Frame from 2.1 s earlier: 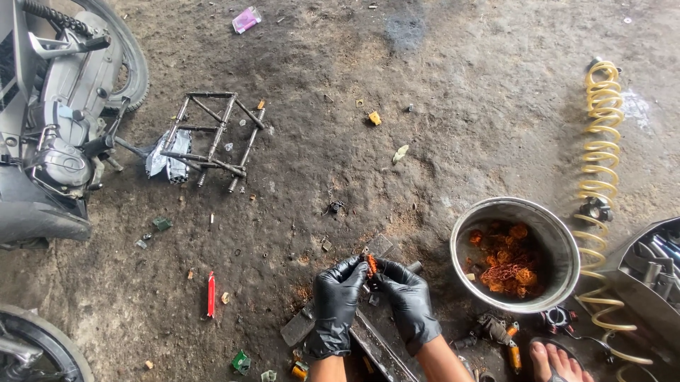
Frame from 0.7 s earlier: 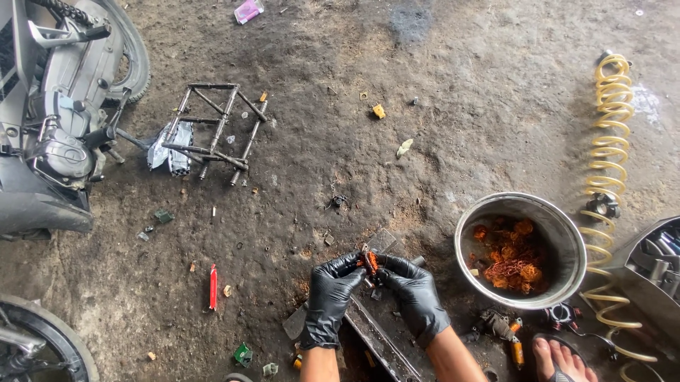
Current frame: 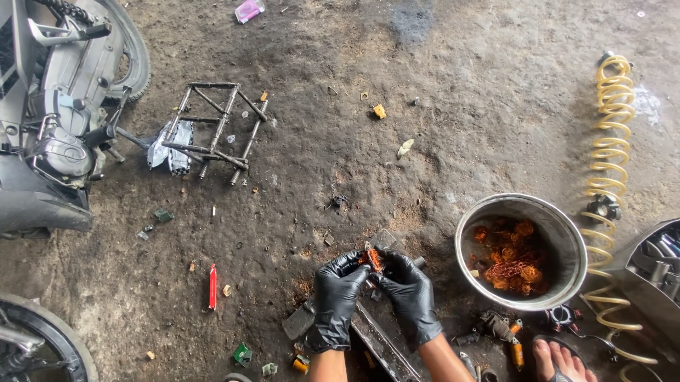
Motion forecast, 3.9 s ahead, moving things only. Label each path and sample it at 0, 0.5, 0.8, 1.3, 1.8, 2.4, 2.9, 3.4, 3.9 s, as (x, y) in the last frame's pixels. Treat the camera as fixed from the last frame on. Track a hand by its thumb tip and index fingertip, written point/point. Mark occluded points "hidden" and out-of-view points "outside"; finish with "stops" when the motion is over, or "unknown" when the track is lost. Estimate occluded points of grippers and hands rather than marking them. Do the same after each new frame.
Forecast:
copper wire coil: (373, 259) (367, 261) (370, 257) (368, 260) (368, 259) (363, 255) (363, 258) (367, 259) (353, 256)
small metal core piece: hidden hidden (366, 250) (374, 256) (378, 255) (372, 256) (376, 260) (379, 263) (372, 263)
right hand: (375, 277)/(381, 250) (378, 273)/(370, 261) (376, 276)/(376, 260) (380, 270)/(375, 265) (385, 272)/(380, 268) (382, 271)/(376, 265) (392, 272)/(379, 271) stops

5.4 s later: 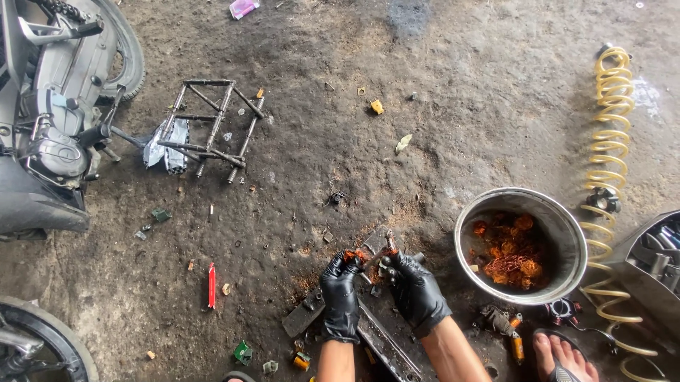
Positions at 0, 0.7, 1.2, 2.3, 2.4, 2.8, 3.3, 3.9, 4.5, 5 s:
copper wire coil: (355, 256) (331, 252) (355, 264) (374, 266) (377, 268) (386, 271) (405, 263) (415, 257) (459, 229) hidden
small metal core piece: (390, 244) (398, 260) hidden hidden hidden hidden hidden hidden hidden hidden
left hand: (356, 261)/(355, 253) (328, 262)/(324, 252) (350, 267)/(351, 257) (366, 268)/(367, 256) (366, 269)/(367, 258) (380, 279)/(382, 267) (396, 270)/(396, 252) (403, 266)/(407, 249) (395, 262)/(391, 257) (391, 286)/(384, 277)
right hand: (396, 259)/(389, 258) (410, 267)/(407, 263) (385, 266)/(380, 252) (386, 273)/(381, 262) (397, 266)/(389, 259) (393, 274)/(391, 265) (407, 261)/(404, 264) (409, 262)/(410, 259) (456, 239)/(462, 228) (470, 239)/(473, 227)

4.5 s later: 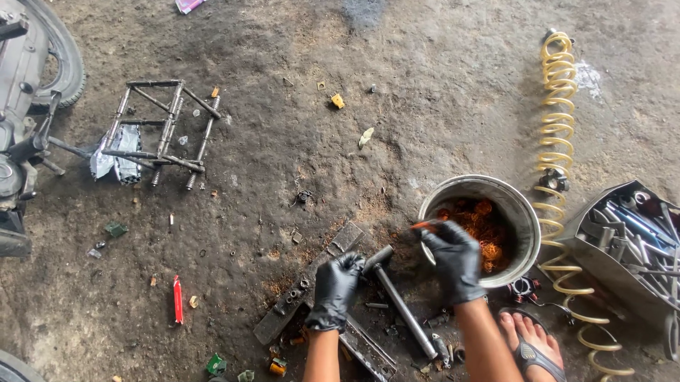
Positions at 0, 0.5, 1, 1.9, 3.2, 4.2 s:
small metal part with copper winding: hidden hidden hidden (345, 263) (348, 270) (370, 275)
left hand: (363, 262)/(359, 256) (364, 283)/(356, 275) (363, 279)/(358, 272) (342, 266)/(337, 245) (332, 282)/(328, 263) (365, 286)/(364, 264)
right hand: (420, 235)/(424, 224) (433, 234)/(435, 222) (388, 282)/(383, 274) (360, 280)/(359, 268) (362, 266)/(358, 250) (368, 262)/(361, 253)

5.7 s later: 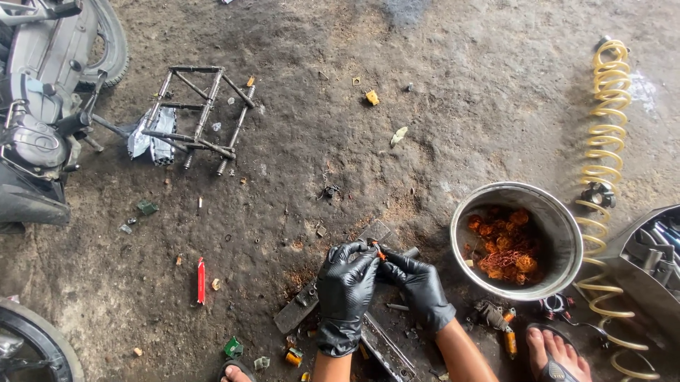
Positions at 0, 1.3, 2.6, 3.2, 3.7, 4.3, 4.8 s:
small metal part with copper winding: (378, 253) (368, 258) (346, 258) stops
steel hammer: (410, 254) (410, 254) (408, 280) (430, 277) (436, 280) (428, 269) (407, 253)
short steel punch: (397, 307) (397, 307) (397, 307) (405, 304) (376, 268) (333, 254) (336, 256)
left hand: (375, 261)/(373, 249) (364, 263)/(360, 259) (351, 266)/(334, 253) (386, 291)/(390, 298) (383, 271)/(385, 261) (340, 257)/(338, 247) (340, 257)/(339, 249)
right hand: (386, 268)/(382, 252) (378, 272)/(373, 260) (420, 285)/(425, 290) (426, 290)/(431, 284) (428, 290)/(430, 289) (420, 284)/(423, 284) (401, 273)/(404, 263)

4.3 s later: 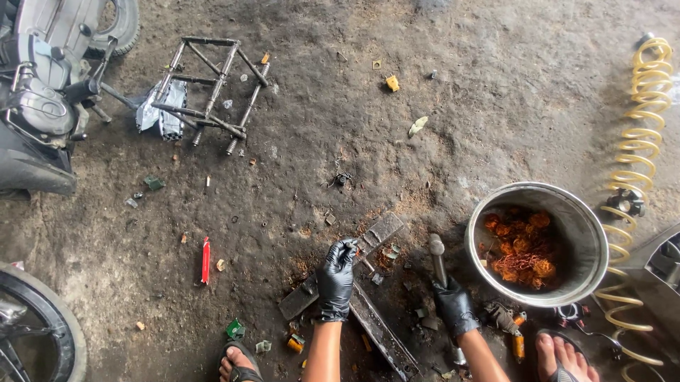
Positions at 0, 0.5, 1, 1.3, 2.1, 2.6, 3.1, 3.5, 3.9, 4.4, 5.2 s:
steel hammer: (440, 268) (422, 252) (359, 247) (364, 255) (366, 247) (407, 248) (416, 258) (434, 295) stops
short steel punch: (346, 248) (349, 250) hidden hidden hidden (330, 249) (384, 305) stops
right hand: (431, 282)/(433, 282) (413, 271)/(417, 261) (370, 272)/(369, 256) (380, 272)/(379, 273) (374, 269)/(376, 259) (408, 268)/(418, 260) (405, 273)/(406, 268) (368, 266)/(365, 257) (365, 268)/(370, 253) (369, 264)/(371, 248) (374, 259)/(369, 247)

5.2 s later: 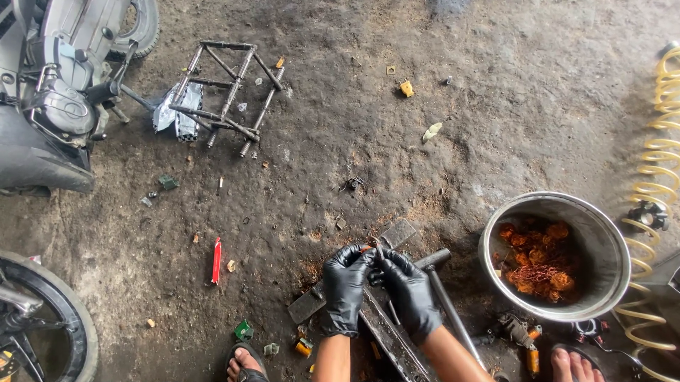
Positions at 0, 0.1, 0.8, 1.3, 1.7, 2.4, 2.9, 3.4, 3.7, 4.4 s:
small metal part with copper winding: (374, 248) (375, 250) (362, 247) (381, 259) (391, 262) (405, 274) (406, 272) (408, 270) (408, 270) (404, 261)
left hand: (372, 252)/(371, 248) (374, 254)/(373, 251) (356, 250)/(356, 247) (376, 271)/(376, 263) (384, 273)/(385, 260) (409, 278)/(403, 269) (395, 271)/(397, 267) (398, 275)/(402, 264) (395, 268)/(395, 263) (394, 268)/(398, 259)
right hand: (385, 264)/(379, 251) (383, 265)/(380, 254) (394, 267)/(383, 261) (394, 274)/(390, 262) (392, 269)/(389, 260) (410, 277)/(408, 276) (429, 267)/(426, 262) (430, 268)/(427, 263) (429, 265)/(424, 262) (412, 264)/(409, 255)

